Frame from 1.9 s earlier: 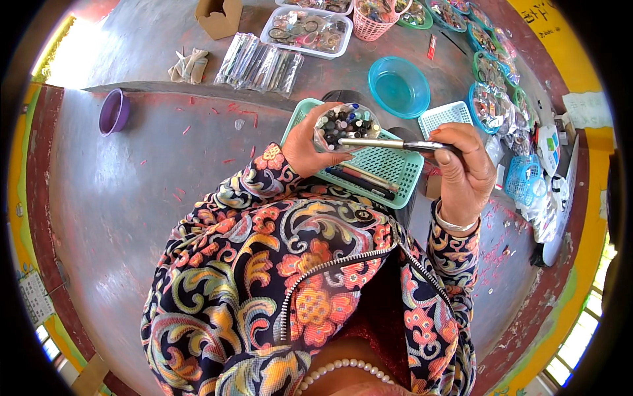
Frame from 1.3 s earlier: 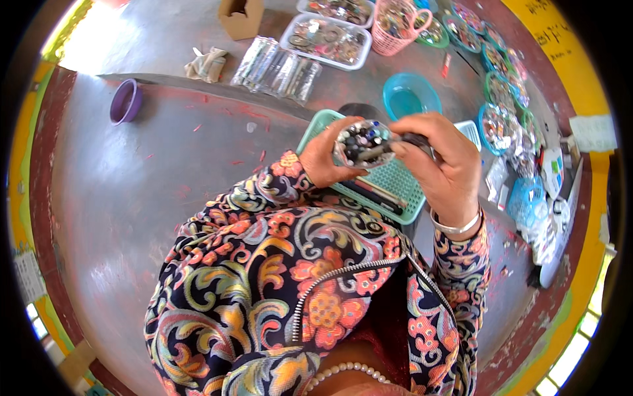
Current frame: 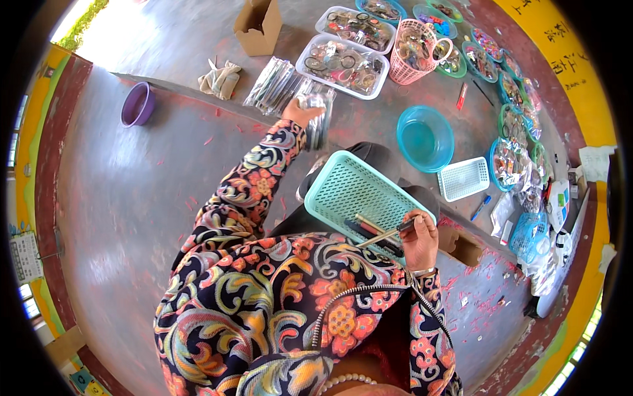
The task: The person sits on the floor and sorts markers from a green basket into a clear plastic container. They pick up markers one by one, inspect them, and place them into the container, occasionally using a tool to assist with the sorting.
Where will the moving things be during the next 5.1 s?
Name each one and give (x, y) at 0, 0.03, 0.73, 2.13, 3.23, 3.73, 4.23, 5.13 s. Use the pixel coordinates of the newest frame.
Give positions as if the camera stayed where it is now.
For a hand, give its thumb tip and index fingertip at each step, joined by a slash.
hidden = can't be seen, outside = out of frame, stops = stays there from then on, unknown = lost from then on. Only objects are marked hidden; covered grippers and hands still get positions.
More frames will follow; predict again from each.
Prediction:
clear container of mostly dark pens: (315, 113) (314, 116) (341, 113) stops
clear container of assorted pens: (294, 93) (294, 93) (291, 104) (275, 70) (378, 164) (383, 170) stops
gold pen with black cap: (386, 235) (385, 236) (386, 246) (389, 228) (395, 220) (431, 206) (416, 200) (387, 183)
left hand: (317, 107)/(303, 100) (322, 112)/(305, 104) (314, 90)/(305, 78) (288, 83)/(281, 58) (376, 192)/(377, 139) (381, 194)/(385, 147) (383, 196)/(386, 145) (379, 200)/(384, 146)
right hand: (419, 216)/(411, 213) (419, 218)/(411, 215) (418, 229)/(410, 226) (421, 213)/(415, 208) (430, 210)/(423, 207) (477, 224)/(466, 204) (433, 204)/(437, 192) (389, 195)/(396, 183)

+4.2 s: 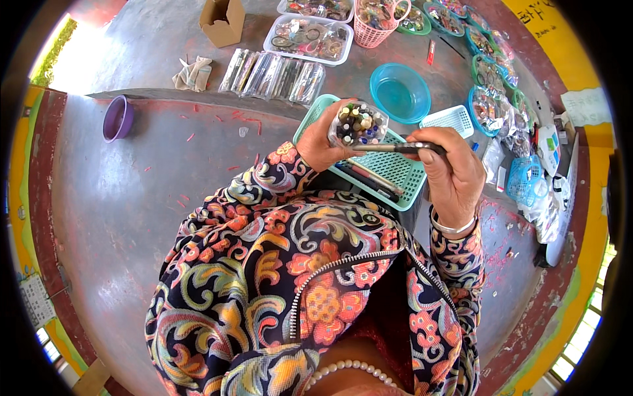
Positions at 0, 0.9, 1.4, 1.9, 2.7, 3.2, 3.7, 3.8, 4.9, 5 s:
clear container of assorted pens: (359, 126) (357, 125) (348, 123) (344, 119) (344, 120) (344, 120) stops
gold pen with black cap: (396, 148) (362, 138) hidden hidden hidden hidden hidden hidden hidden hidden
pink and clear pen: (372, 179) (372, 179) (372, 179) (372, 179) (372, 179) (375, 179) (432, 170) (433, 169) (461, 167) (461, 170)
left hand: (362, 156)/(355, 101) (357, 160)/(353, 103) (357, 159)/(350, 100) (353, 143)/(342, 98) stops
right hand: (416, 149)/(418, 135) (366, 152)/(370, 136) (363, 160)/(361, 145) (392, 169)/(390, 159) (376, 187)/(381, 181) (381, 184)/(384, 181) (435, 172)/(428, 171) (437, 172)/(429, 170) (448, 182)/(438, 147) (449, 191)/(437, 150)

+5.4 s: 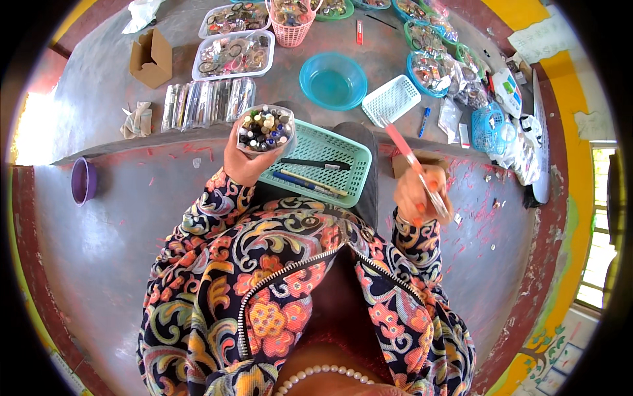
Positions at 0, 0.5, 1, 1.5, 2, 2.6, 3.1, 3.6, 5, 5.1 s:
pink and clear pen: (415, 166) (446, 168) (435, 164) (330, 158) (296, 147) (282, 147) (274, 148) hidden hidden hidden
black marker with white label: (315, 163) (315, 163) (315, 163) (315, 163) (315, 163) (315, 163) (315, 163) (315, 163) (347, 138) (353, 139)
left hand: (278, 150)/(261, 110) (277, 151)/(260, 112) (280, 151)/(262, 110) (286, 155)/(268, 109) (292, 158)/(271, 107) (290, 162)/(269, 108) (290, 161)/(268, 107) (285, 157)/(262, 109) (277, 151)/(254, 108) (278, 152)/(254, 107)
right hand: (449, 230)/(433, 189) (478, 250)/(465, 202) (456, 227)/(450, 189) (365, 170)/(345, 142) (311, 149)/(316, 128) (283, 156)/(274, 137) (295, 155)/(287, 143) (309, 146)/(302, 132) (355, 162)/(347, 139) (366, 153)/(357, 134)

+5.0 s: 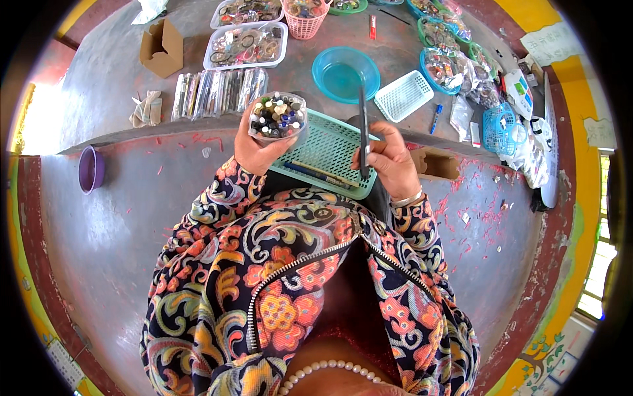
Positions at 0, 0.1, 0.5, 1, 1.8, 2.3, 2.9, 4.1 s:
clear container of assorted pens: (278, 117) (279, 117) (280, 117) (291, 114) (292, 114) (295, 114) (286, 106) (290, 106)
black marker with white label: (363, 131) (368, 132) (374, 136) (325, 129) (280, 119) (281, 107) (306, 113) (324, 104)
left hand: (292, 141)/(269, 97) (292, 142)/(269, 97) (292, 144)/(270, 97) (302, 143)/(276, 94) (308, 145)/(279, 94) (308, 144)/(280, 94) (283, 136)/(273, 118) (283, 134)/(281, 127)
right hand: (370, 155)/(363, 132) (381, 147)/(372, 127) (390, 144)/(378, 128) (371, 127)/(375, 100) (301, 119)/(310, 97) (320, 98)/(322, 78) (331, 110)/(339, 94) (336, 103)/(345, 89)

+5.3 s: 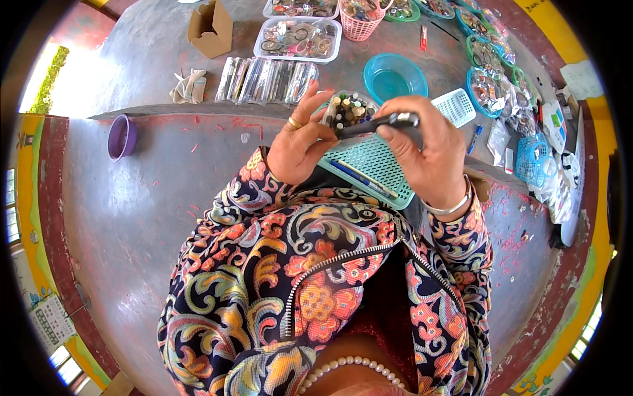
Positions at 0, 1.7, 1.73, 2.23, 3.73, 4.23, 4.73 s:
black marker with white label: (378, 125) (358, 132) (357, 132) (343, 134) hidden hidden hidden
left hand: (330, 141)/(330, 137) (338, 145)/(337, 139) (337, 145)/(337, 140) (337, 144)/(334, 137) (347, 141)/(343, 124) (340, 137)/(356, 123) (339, 141)/(350, 123)
right hand: (378, 128)/(388, 108) (374, 134)/(365, 123) (373, 134)/(365, 124) (358, 140)/(346, 130) outside (417, 170)/(418, 164) (386, 187)/(385, 184)

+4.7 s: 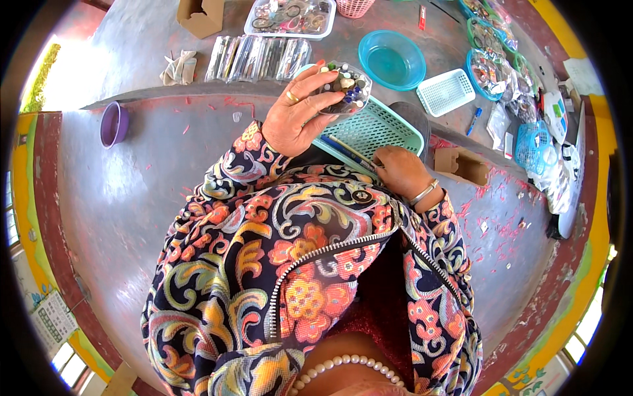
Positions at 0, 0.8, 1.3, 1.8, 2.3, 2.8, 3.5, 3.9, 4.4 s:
cream pen: (356, 154) (426, 141) (438, 111) (432, 118) (428, 119) (386, 107) (344, 101) (338, 110) hidden
left hand: (331, 114)/(341, 95) (330, 117)/(333, 101) (324, 116)/(326, 106) (324, 113)/(325, 110) (317, 120)/(330, 115) (330, 125)/(333, 116) (332, 119)/(331, 114) (332, 118)/(329, 113) (329, 114)/(326, 110)
right hand: (381, 165)/(380, 161) (464, 142)/(453, 133) (470, 142)/(462, 124) (457, 139)/(455, 123) (473, 132)/(459, 116) (406, 112)/(404, 96) (364, 117)/(360, 101) (354, 124)/(348, 112) (377, 140)/(372, 132)

